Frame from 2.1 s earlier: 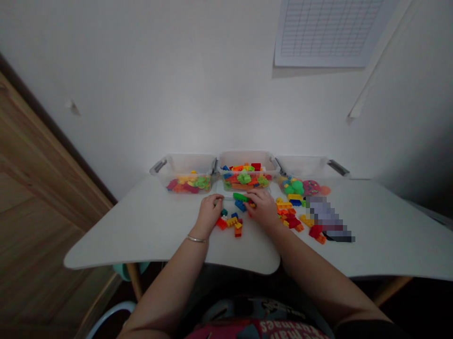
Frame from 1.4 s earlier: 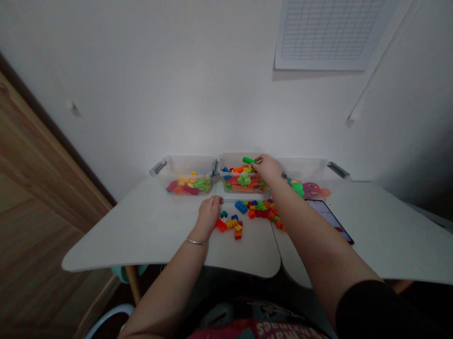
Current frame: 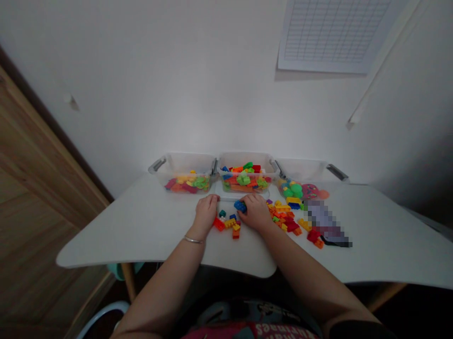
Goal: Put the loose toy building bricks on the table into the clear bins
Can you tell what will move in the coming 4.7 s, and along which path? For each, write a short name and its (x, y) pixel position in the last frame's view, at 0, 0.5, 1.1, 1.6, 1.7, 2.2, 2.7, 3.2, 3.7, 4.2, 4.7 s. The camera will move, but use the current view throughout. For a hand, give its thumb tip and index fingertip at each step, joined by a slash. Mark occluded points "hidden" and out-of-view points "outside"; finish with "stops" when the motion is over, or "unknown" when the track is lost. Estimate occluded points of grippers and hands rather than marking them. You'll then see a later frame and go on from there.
large blue brick: (240, 206) (237, 209) (257, 166) (255, 160) (254, 161) hidden hidden hidden hidden hidden hidden
long orange brick: (219, 224) (219, 224) (219, 224) (219, 224) (219, 224) (219, 224) (215, 219) (233, 215) stops
small green brick: hidden hidden hidden hidden hidden hidden (214, 208) (223, 205) stops
small yellow brick: hidden hidden hidden hidden hidden hidden (209, 208) (221, 212) stops
left hand: (215, 197)/(220, 201) (217, 198)/(221, 201) (218, 199)/(222, 202) (218, 200)/(222, 201) (218, 199)/(222, 202) (215, 196)/(220, 200) (195, 191)/(206, 193) (201, 189)/(219, 191) (213, 201)/(213, 200) (216, 210)/(214, 201) (221, 207)/(222, 203)
right hand: (240, 211)/(241, 203) (239, 213)/(236, 206) (258, 171)/(260, 165) (257, 163)/(258, 160) (257, 163)/(258, 161) (260, 165)/(257, 162) (217, 238)/(211, 220) (231, 217)/(226, 208) (232, 218)/(234, 208) (234, 217)/(234, 211) (236, 214)/(235, 213)

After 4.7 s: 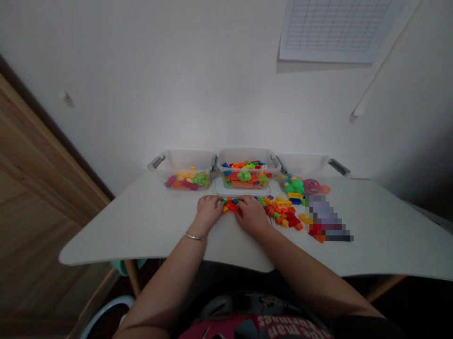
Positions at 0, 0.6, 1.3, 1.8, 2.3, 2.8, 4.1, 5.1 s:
long orange brick: (234, 208) (253, 161) (248, 163) (248, 163) (248, 163) (248, 163) hidden hidden
small green brick: (224, 202) (223, 204) (223, 205) (227, 205) (230, 207) (235, 209) (260, 152) hidden
left hand: (222, 203)/(223, 199) (229, 209)/(224, 199) (225, 209)/(225, 203) (227, 210)/(227, 199) (230, 212)/(231, 199) (225, 207)/(227, 198) stops
right hand: (238, 210)/(236, 209) (257, 169)/(257, 171) (256, 159)/(257, 157) (239, 203)/(233, 198) (236, 212)/(233, 209) (236, 212)/(232, 208) (258, 154)/(261, 151) (239, 200)/(236, 196)

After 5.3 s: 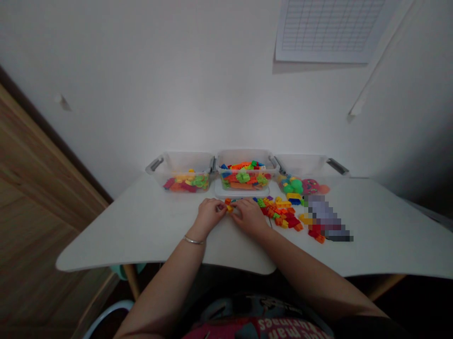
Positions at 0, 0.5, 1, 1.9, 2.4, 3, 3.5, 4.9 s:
small yellow brick: (229, 208) (234, 211) (254, 171) hidden hidden hidden hidden hidden
left hand: (224, 209)/(225, 209) (222, 208)/(226, 205) (223, 209)/(226, 196) (220, 210)/(226, 197) (217, 205)/(221, 195) (217, 203)/(220, 196) (216, 203)/(219, 197) (218, 206)/(223, 202)
right hand: (232, 213)/(230, 206) (235, 214)/(235, 210) (254, 175)/(257, 172) (263, 160)/(266, 152) (232, 204)/(225, 196) (231, 208)/(227, 204) (231, 209)/(229, 206) (261, 166)/(259, 166)

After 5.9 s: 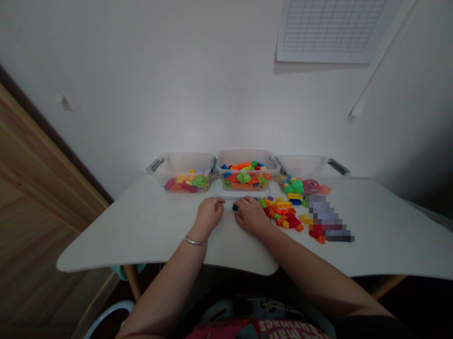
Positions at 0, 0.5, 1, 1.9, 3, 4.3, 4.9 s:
small dark green brick: (235, 207) (237, 212) (239, 200) (267, 164) hidden hidden hidden
small white brick: (239, 209) (239, 209) (239, 209) (239, 209) (239, 209) (236, 190) (227, 161)
left hand: (220, 206)/(224, 202) (220, 206)/(225, 203) (220, 207)/(225, 203) (219, 207)/(224, 204) (220, 207)/(225, 205) (234, 192)/(233, 191) (226, 163)/(222, 161)
right hand: (237, 214)/(233, 206) (238, 215)/(233, 212) (240, 204)/(238, 198) (262, 165)/(265, 160) (244, 218)/(241, 209) (249, 216)/(245, 207) (249, 217)/(245, 208)

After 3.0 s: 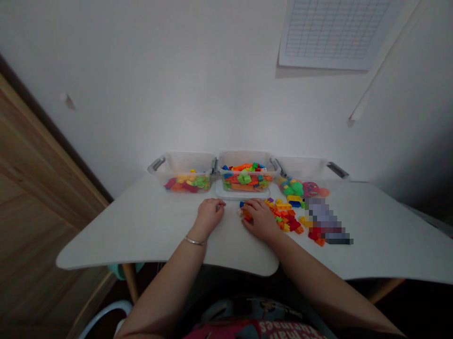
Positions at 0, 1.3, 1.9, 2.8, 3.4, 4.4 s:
small white brick: (240, 212) (236, 191) (227, 162) (228, 167) (228, 167) hidden
left hand: (220, 208)/(225, 205) (235, 192)/(233, 191) (227, 163)/(223, 162) (241, 202)/(245, 199) (235, 206)/(235, 202) (236, 203)/(238, 198)
right hand: (244, 218)/(241, 209) (248, 217)/(245, 207) (248, 217)/(245, 208) (250, 215)/(251, 205) (249, 215)/(248, 204) (248, 216)/(243, 209)

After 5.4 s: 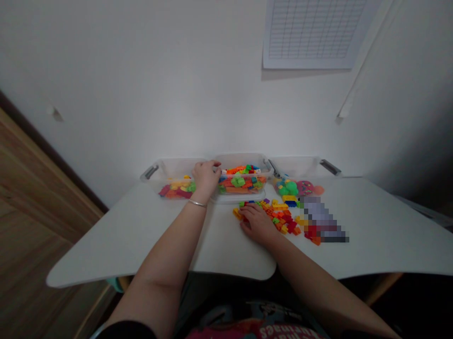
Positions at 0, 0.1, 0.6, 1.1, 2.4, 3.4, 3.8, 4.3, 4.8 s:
long yellow brick: (238, 214) (238, 214) (239, 212) (235, 217) (238, 205) (234, 169) stops
left hand: (219, 169)/(219, 165) (221, 172)/(224, 167) (233, 214)/(239, 207) (234, 215)/(233, 212) (234, 209)/(234, 204) (229, 164)/(228, 162) (225, 166)/(227, 161) (240, 207)/(245, 202) (236, 211)/(240, 206)
right hand: (243, 222)/(238, 213) (243, 222)/(238, 213) (246, 218)/(242, 210) (248, 217)/(244, 212) (246, 217)/(244, 213) (246, 217)/(242, 212) (248, 215)/(246, 204) (252, 213)/(248, 201) (252, 213)/(248, 202)

